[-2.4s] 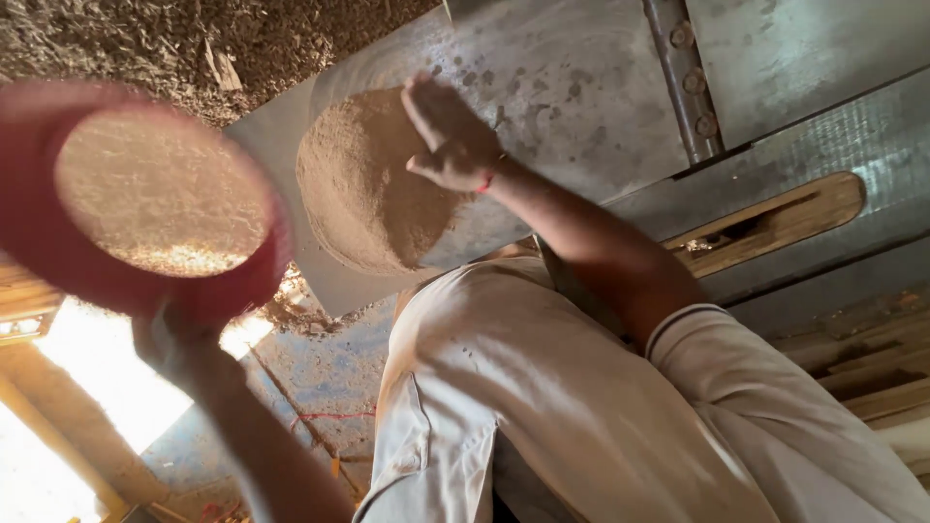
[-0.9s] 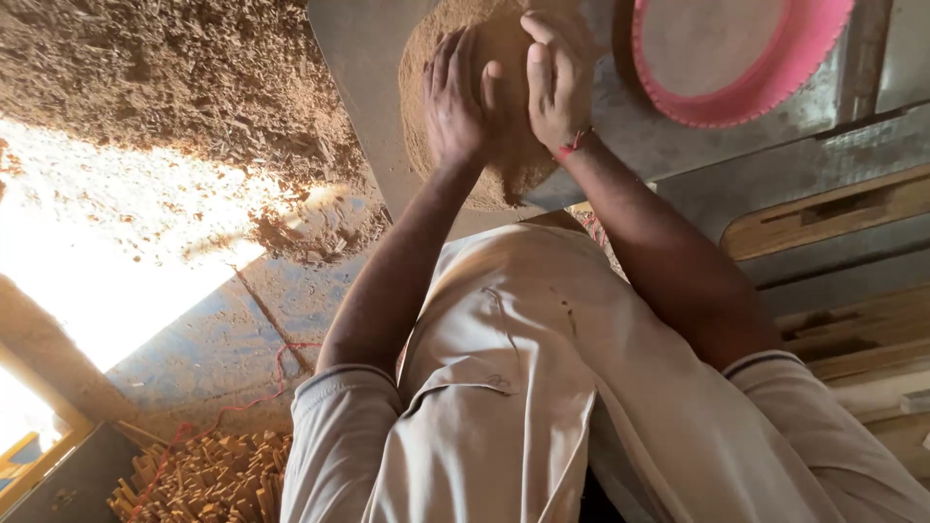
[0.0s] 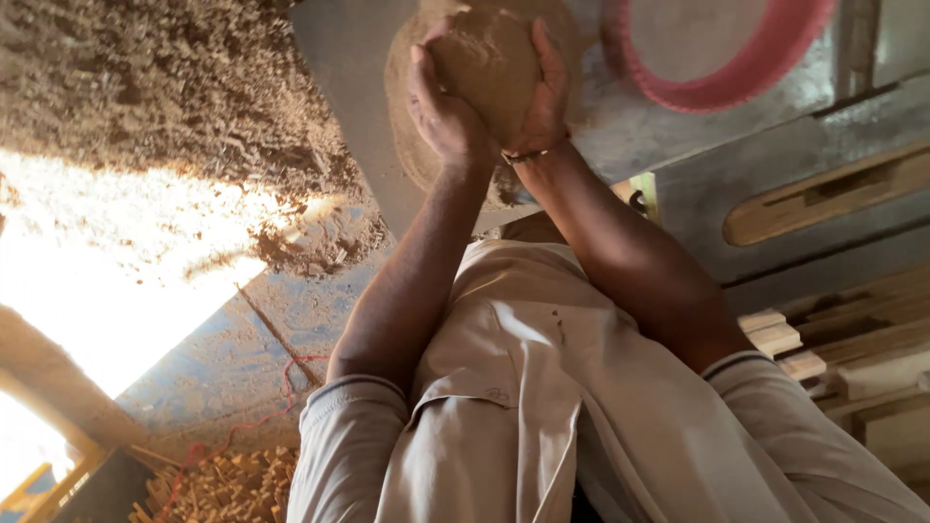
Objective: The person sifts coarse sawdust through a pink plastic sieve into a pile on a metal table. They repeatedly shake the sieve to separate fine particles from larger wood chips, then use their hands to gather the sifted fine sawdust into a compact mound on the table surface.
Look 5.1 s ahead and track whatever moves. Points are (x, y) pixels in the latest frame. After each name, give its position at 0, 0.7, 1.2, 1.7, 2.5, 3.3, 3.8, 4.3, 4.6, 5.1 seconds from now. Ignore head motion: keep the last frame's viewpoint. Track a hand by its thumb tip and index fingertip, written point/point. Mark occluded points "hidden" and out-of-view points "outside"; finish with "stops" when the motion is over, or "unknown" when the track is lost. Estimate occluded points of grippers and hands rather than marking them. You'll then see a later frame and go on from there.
pile of brown sawdust: (480, 87) (502, 91) (507, 88) (504, 106) (499, 78) (499, 79) (516, 98) (525, 104) (497, 134) (486, 112)
left hand: (411, 54)/(439, 29) outside outside (484, 22)/outside (463, 3)/outside outside/(745, 10) outside (518, 60)/outside (462, 103)/(442, 30) (483, 125)/(447, 61)

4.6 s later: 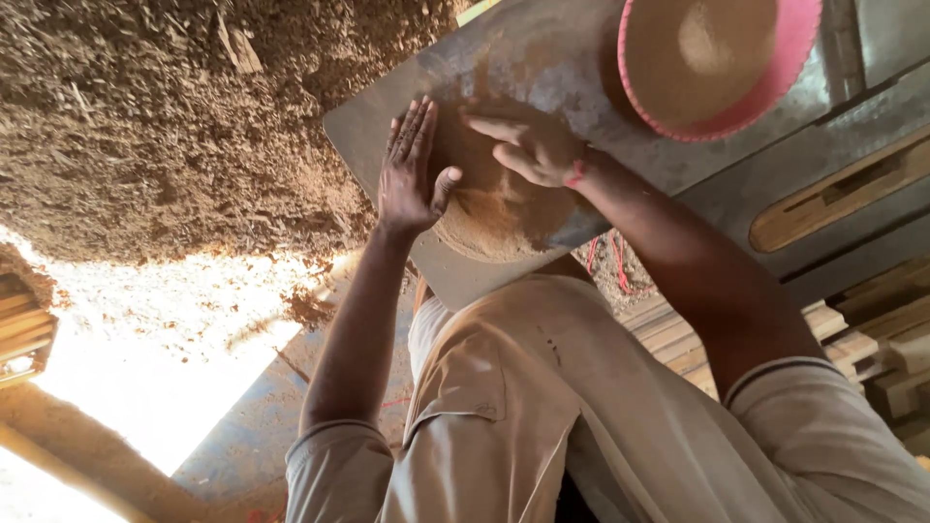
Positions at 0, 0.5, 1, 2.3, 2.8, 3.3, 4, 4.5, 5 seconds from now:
pile of brown sawdust: (494, 182) (479, 165) (466, 155) (500, 153) (509, 143) (505, 144) (492, 155) (500, 166) (498, 172)
left hand: (454, 164)/(427, 99) (477, 181)/(436, 126) (419, 167)/(430, 128) (521, 48)/(519, 29) (484, 99)/(449, 27) (501, 147)/(477, 65) (523, 236)/(437, 170) (470, 163)/(420, 79) (469, 199)/(421, 126)
right hand: (502, 135)/(479, 98) (517, 172)/(518, 127) (512, 134)/(466, 122) (702, 29)/(708, 34) (591, 181)/(634, 134) (525, 139)/(547, 62) (470, 104)/(458, 33) (549, 128)/(575, 74) (578, 201)/(620, 155)

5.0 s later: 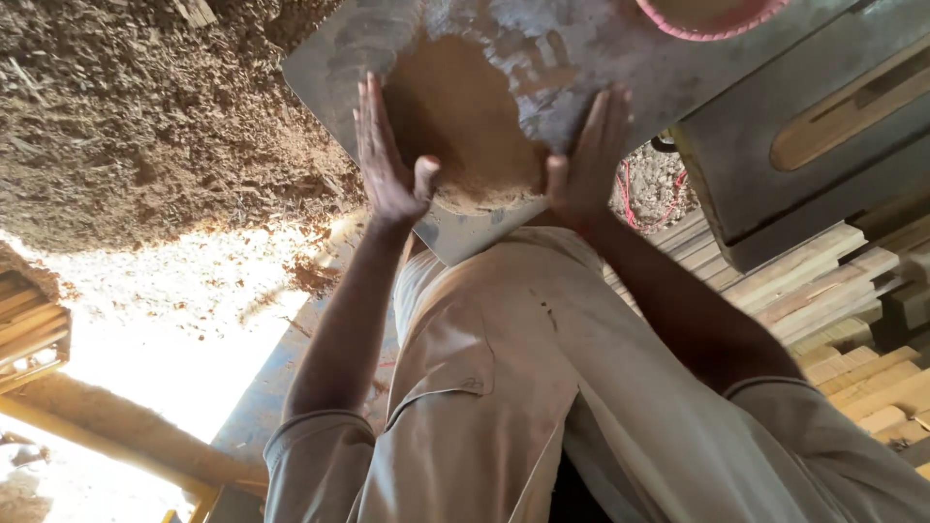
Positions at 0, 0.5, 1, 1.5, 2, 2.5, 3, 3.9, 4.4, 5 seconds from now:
pink plastic sieve: (712, 7) (712, 7) (712, 7) (712, 7) (659, 40) (703, 31) (705, 27) (715, 6) (719, 36) (725, 40)
pile of brown sawdust: (462, 123) (453, 147) (444, 141) (415, 237) stops
left hand: (434, 157)/(370, 78) (361, 201)/(293, 142) (397, 279)/(383, 287) (320, 275)/(297, 278) (445, 194)/(419, 174) (494, 149)/(470, 118) (489, 158)/(466, 128) (496, 135)/(475, 105) (515, 37)/outside (532, 143)/(447, 83)
right hand: (559, 146)/(603, 87) (501, 180)/(541, 89) (453, 206)/(437, 132) (680, 35)/outside (632, 65)/(661, 54) (643, 71)/(668, 54) (647, 65)/(674, 48) (653, 60)/(680, 44) (679, 80)/(705, 64) (672, 65)/(700, 53)

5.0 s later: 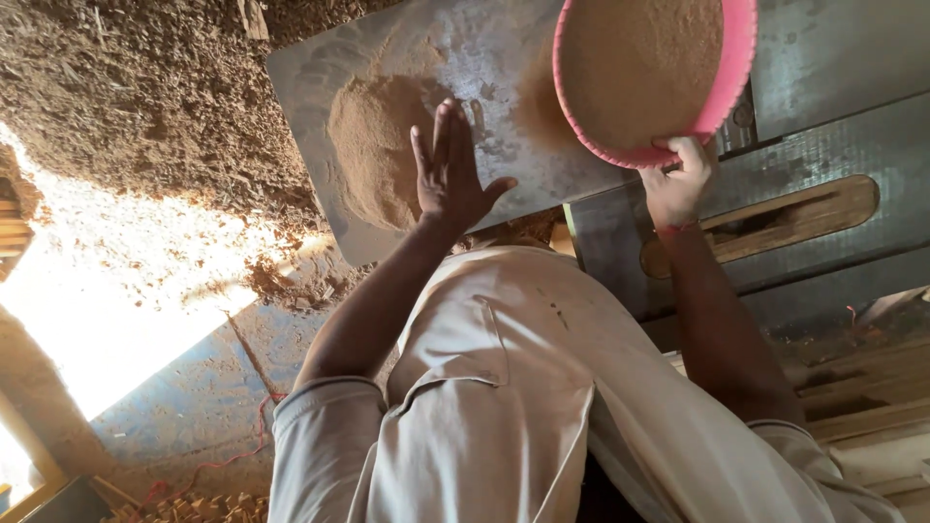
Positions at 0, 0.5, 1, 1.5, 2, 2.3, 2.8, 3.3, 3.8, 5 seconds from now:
pink plastic sieve: (654, 61) (641, 60) (639, 61) (656, 57) (639, 57) (650, 56) (664, 50) (634, 53) (640, 59) (611, 57)
left hand: (515, 179)/(460, 110) (501, 149)/(467, 107) (482, 161)/(474, 157) (475, 157)/(476, 155) (476, 157)/(473, 155) (475, 158)/(473, 155) (475, 160)/(473, 159) (474, 159)/(472, 156) (479, 129)/(466, 115) (490, 128)/(490, 127)
right hand: (636, 149)/(656, 144) (612, 154)/(628, 147) (617, 155)/(635, 147) (611, 156)/(628, 147) (614, 156)/(631, 147) (615, 154)/(634, 146) (620, 154)/(639, 145) (617, 150)/(637, 141) (615, 155)/(629, 148) (768, 112)/(721, 100)

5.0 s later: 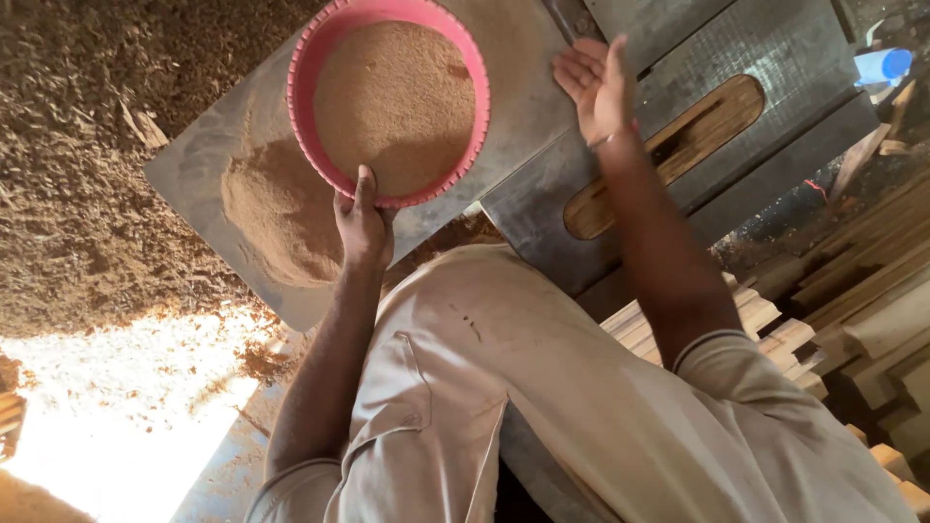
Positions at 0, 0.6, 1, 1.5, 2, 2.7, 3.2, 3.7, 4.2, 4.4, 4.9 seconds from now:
pink plastic sieve: (388, 99) (389, 109) (391, 106) (391, 105) (442, 99) (465, 65) (453, 64) (466, 69) (471, 55) (469, 60) (452, 81)
left hand: (363, 169)/(365, 168) (368, 175)/(368, 181) (369, 179)/(368, 173) (369, 179)/(368, 167) (396, 166)/(401, 155) (362, 178)/(358, 158) (360, 179)/(355, 158) stops
right hand: (615, 47)/(573, 50) (577, 102)/(559, 119) (669, 66)/(654, 68) (535, 118)/(556, 115) (522, 125)/(539, 73) (554, 80)/(535, 56) (551, 83)/(534, 53) (553, 82)/(535, 55) (554, 76)/(537, 51) (550, 80)/(530, 62) (546, 81)/(530, 57)

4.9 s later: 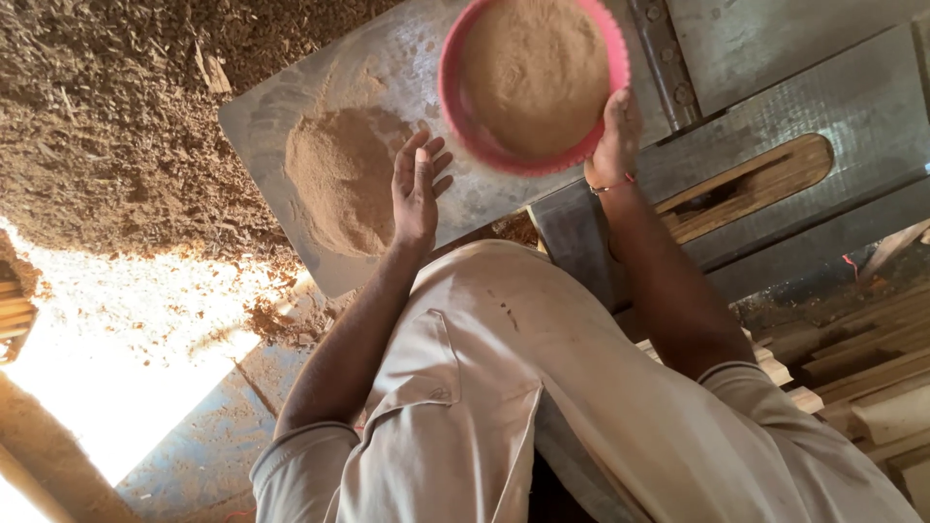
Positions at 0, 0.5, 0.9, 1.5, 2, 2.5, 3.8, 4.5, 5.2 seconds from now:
pink plastic sieve: (533, 78) (533, 83) (526, 86) (543, 68) (533, 80) (540, 62) (553, 61) (517, 87) (546, 56)
left hand: (420, 155)/(423, 135) (420, 154)/(423, 135) (418, 156)/(422, 137) (420, 158)/(422, 138) (420, 158)/(423, 139) (418, 159)/(421, 140) (417, 157)/(419, 137) (420, 129)/(410, 108) (451, 137)/(437, 117)
right hand: (627, 97)/(614, 72) (625, 93)/(607, 83) (623, 94)/(605, 79) (629, 85)/(610, 77) (633, 89)/(614, 66) (626, 82)/(608, 67) (642, 79)/(630, 56) (614, 81)/(592, 67) (600, 108)/(602, 79)

